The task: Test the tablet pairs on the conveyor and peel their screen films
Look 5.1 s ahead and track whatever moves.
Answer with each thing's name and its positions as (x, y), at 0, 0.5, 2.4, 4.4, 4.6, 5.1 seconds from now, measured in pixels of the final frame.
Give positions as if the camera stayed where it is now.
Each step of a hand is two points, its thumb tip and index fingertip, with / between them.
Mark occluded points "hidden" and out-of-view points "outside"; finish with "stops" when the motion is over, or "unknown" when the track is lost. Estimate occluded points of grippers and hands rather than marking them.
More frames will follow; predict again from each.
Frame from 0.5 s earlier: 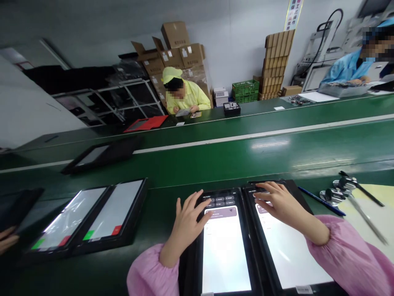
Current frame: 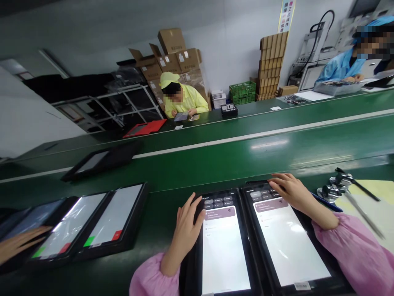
black tray with two tablets: (249, 238) (249, 238) (231, 154) (280, 150) stops
clear screen film: (114, 216) (114, 216) (114, 216) (264, 231) (263, 220) (259, 184)
left hand: (201, 207)/(202, 196) (220, 210)/(223, 196) (188, 148)/(199, 152) (234, 218)/(242, 224) (243, 202)/(252, 202) unknown
right hand: (266, 181)/(263, 182) (285, 177)/(278, 172) (267, 143)/(260, 145) (316, 276)/(304, 284) (315, 258)/(308, 271) (267, 177)/(268, 179)

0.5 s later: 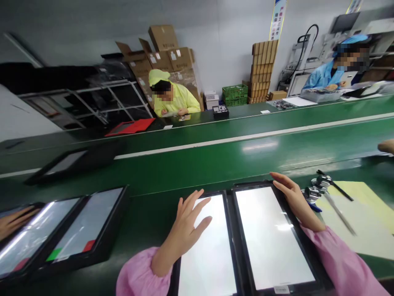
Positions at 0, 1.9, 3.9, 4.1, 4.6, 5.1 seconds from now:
black tray with two tablets: (237, 243) (219, 157) (266, 155) stops
clear screen film: (89, 224) (89, 224) (250, 235) (248, 224) (247, 188) (248, 184)
left hand: (207, 215)/(211, 200) (174, 150)/(187, 154) (219, 223)/(228, 229) (230, 206)/(239, 206) unknown
right hand: (271, 180)/(266, 175) (256, 146)/(250, 148) (297, 279)/(287, 288) (296, 260)/(290, 274) (254, 180)/(255, 182) (255, 177)/(257, 177)

